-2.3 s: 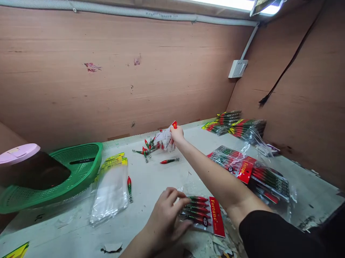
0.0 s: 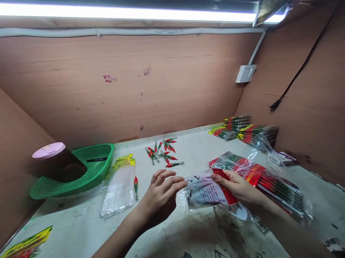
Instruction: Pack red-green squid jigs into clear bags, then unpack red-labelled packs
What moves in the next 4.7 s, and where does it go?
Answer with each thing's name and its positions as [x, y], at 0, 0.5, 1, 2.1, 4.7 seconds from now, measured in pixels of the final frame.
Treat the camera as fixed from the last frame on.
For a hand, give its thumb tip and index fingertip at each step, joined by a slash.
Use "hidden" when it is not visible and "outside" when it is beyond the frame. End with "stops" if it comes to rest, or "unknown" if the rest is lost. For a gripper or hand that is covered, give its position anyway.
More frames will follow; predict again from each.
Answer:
bunch of empty red-labelled wrappers: [237, 210] hidden hidden [288, 207] hidden
left hand: [172, 191]/[185, 185] [169, 175]/[171, 180] [163, 162]/[166, 158] [212, 180]/[219, 180] [194, 175]/[194, 166]

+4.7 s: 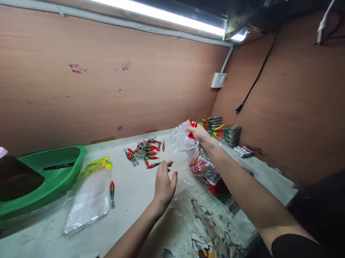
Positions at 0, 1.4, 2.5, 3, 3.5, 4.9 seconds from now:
bunch of empty red-labelled wrappers: hidden [256, 176] hidden hidden [152, 142] [266, 220]
red-labelled squid jig pack: hidden [212, 165] [198, 165] [186, 156] [151, 140] hidden
left hand: [175, 174]/[175, 165] [194, 163]/[198, 157] [169, 162]/[171, 165] [164, 162]/[164, 164] [151, 161]/[150, 152] [207, 234]/[200, 205]

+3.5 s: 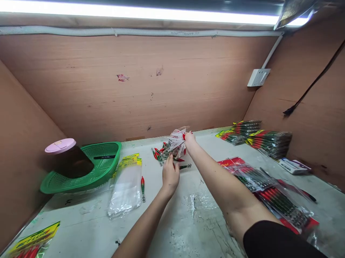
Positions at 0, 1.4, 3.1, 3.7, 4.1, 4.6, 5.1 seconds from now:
bunch of empty red-labelled wrappers: [178, 143] outside [185, 132] [330, 187] [297, 236] [279, 230] [321, 251]
red-labelled squid jig pack: hidden [292, 228] [181, 134] hidden hidden hidden hidden
red-labelled squid jig pack: hidden hidden hidden [238, 182] [258, 200] [244, 195] [264, 223]
left hand: [177, 163]/[177, 154] outside/[244, 223] unknown
right hand: [181, 123]/[179, 124] [334, 240]/[314, 226] [185, 124]/[187, 124] [315, 167]/[324, 168] [268, 201]/[259, 194] [266, 205]/[274, 210] [306, 234]/[295, 233]

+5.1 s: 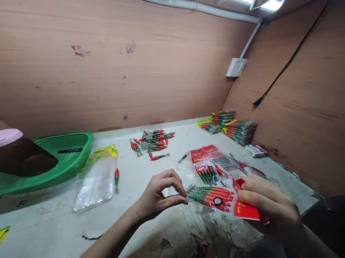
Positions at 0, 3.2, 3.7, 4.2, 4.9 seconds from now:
bunch of empty red-labelled wrappers: [253, 219] hidden [162, 120] [186, 140] [267, 206]
red-labelled squid jig pack: [221, 200] hidden [161, 126] hidden hidden
left hand: [189, 202]/[184, 199] [150, 148]/[151, 148] [151, 151]/[152, 147] [203, 190]/[204, 184] [201, 161]/[199, 159]

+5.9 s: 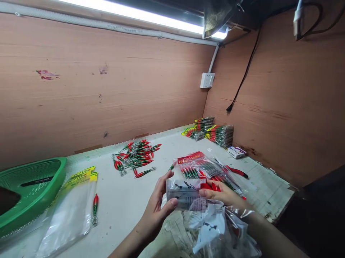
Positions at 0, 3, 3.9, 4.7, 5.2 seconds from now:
bunch of empty red-labelled wrappers: [218, 228] [299, 207] [237, 229] [213, 193] hidden
red-labelled squid jig pack: hidden [203, 189] [206, 195] [185, 174] hidden
left hand: [175, 199]/[173, 173] [232, 208]/[227, 212] [186, 211]/[189, 200] [167, 180]/[159, 181] [138, 158]/[138, 167]
right hand: [199, 190]/[191, 188] [303, 184]/[303, 184] [225, 194]/[226, 200] [198, 161]/[200, 166] unknown

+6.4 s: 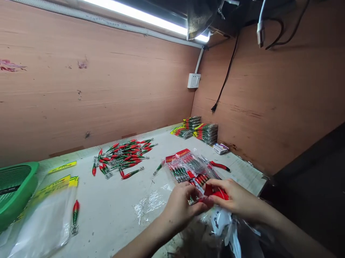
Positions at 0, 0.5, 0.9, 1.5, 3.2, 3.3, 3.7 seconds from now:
bunch of empty red-labelled wrappers: [226, 222] [227, 217] [206, 243] [146, 155] [248, 225] [242, 226] [215, 230]
red-labelled squid jig pack: [205, 191] [207, 230] [197, 223] [133, 144] hidden hidden hidden
red-labelled squid jig pack: hidden hidden hidden hidden hidden [166, 212] [168, 219]
left hand: [204, 206]/[199, 200] [183, 241]/[181, 238] [151, 198]/[152, 206] [117, 153]/[116, 157] unknown
right hand: [210, 198]/[205, 190] [228, 235]/[222, 229] [221, 237]/[221, 245] [135, 140]/[140, 140] [248, 205]/[245, 198] [235, 207]/[229, 193] [184, 229]/[173, 204]

